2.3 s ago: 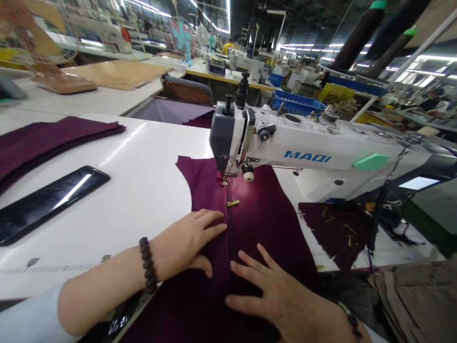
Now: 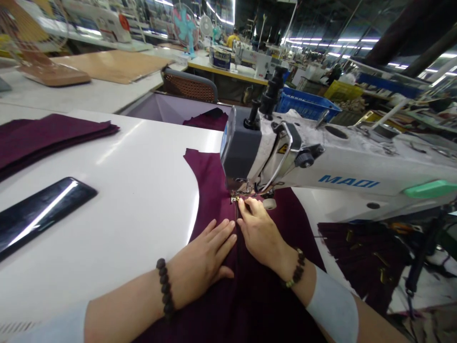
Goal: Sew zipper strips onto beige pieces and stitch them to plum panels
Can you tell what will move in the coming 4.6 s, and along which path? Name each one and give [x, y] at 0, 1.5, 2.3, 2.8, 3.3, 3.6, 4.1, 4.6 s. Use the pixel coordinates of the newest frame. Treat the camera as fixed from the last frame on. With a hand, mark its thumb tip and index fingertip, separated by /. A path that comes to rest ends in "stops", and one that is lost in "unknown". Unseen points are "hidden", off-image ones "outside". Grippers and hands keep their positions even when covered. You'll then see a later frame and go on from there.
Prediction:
plum panel with sewn-in zipper: [241, 250] [237, 226] [236, 215] [236, 213] [242, 218] [253, 236] [252, 247] [250, 248]
left hand: [230, 275]/[236, 237] [228, 243]/[235, 219] [228, 221]/[236, 209] [227, 218]/[235, 207] [222, 212]/[233, 206] [227, 221]/[227, 207] [242, 239]/[231, 205] [243, 240]/[232, 207]
right hand: [241, 218]/[237, 200] [243, 214]/[239, 200] [245, 201]/[241, 204] [247, 201]/[241, 202] [249, 203]/[248, 203] [243, 255]/[247, 233] [247, 218]/[237, 201] [243, 221]/[237, 203]

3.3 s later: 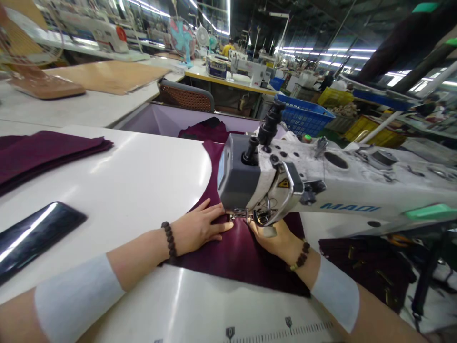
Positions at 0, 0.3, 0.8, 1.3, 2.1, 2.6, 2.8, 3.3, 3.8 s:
plum panel with sewn-in zipper: [241, 238] [254, 260] [253, 272] [251, 272] [249, 273] [250, 268] [251, 267] [248, 269] [239, 274]
left hand: [221, 233]/[232, 226] [226, 244]/[226, 228] [242, 262]/[230, 224] [243, 264]/[231, 226] [241, 256]/[230, 224] [241, 249]/[230, 221] [241, 247]/[230, 221] [239, 249]/[230, 221] [216, 263]/[213, 227]
right hand: [248, 222]/[247, 221] [243, 282]/[247, 256] [246, 239]/[236, 220] [242, 242]/[236, 222] [246, 237]/[237, 220] [244, 233]/[239, 217] [244, 232]/[238, 218] [244, 233]/[236, 217] [263, 245]/[258, 226]

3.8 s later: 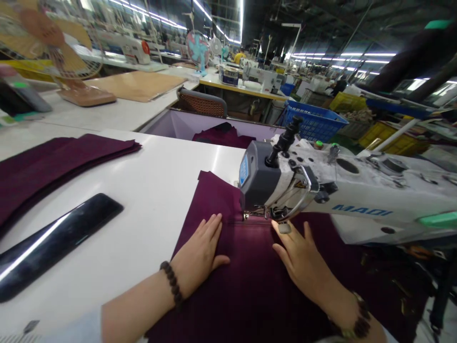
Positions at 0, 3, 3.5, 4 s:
beige fabric piece: hidden outside [269, 283] [265, 282]

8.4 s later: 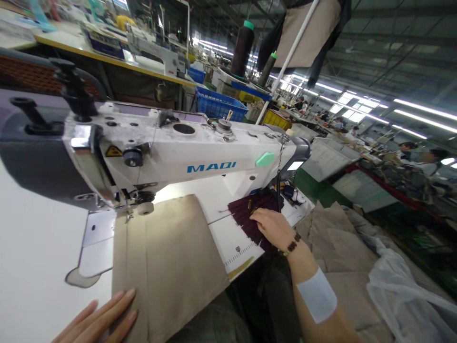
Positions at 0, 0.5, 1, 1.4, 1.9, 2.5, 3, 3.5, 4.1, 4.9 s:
beige fabric piece: hidden hidden [174, 261] [166, 268] [161, 278] [163, 299] [168, 295] [178, 276] [178, 270] [172, 280]
plum zipper strip with gold pull: hidden [259, 210] [126, 278] [122, 289] [124, 290] [119, 324] [124, 321] [137, 301] [139, 288] [133, 298]
right hand: [259, 220]/[249, 222] [262, 210]/[256, 209] [126, 330]/[119, 335] [141, 280]/[114, 299] [129, 256]/[116, 236] [137, 272]/[121, 252] [139, 271]/[125, 249] [140, 267]/[123, 246] [140, 254]/[123, 235] [139, 255]/[127, 235]

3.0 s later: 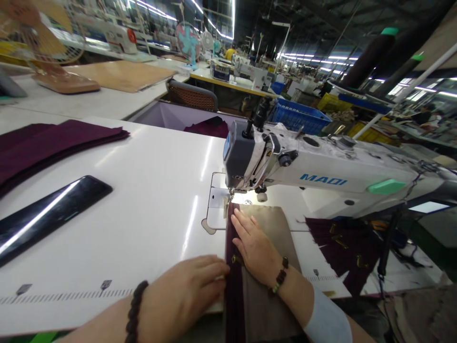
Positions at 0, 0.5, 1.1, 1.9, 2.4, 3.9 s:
beige fabric piece: [263, 269] [264, 259] stops
plum zipper strip with gold pull: [234, 267] [235, 259] [237, 250] [239, 255] [237, 255] [236, 252]
left hand: [229, 271]/[230, 273] [228, 226]/[233, 215] [230, 221]/[234, 208] [244, 329]/[246, 325] [242, 328]/[238, 322] [189, 243]/[192, 229]
right hand: [238, 238]/[230, 218] [238, 236]/[229, 215] [238, 227]/[230, 207] stops

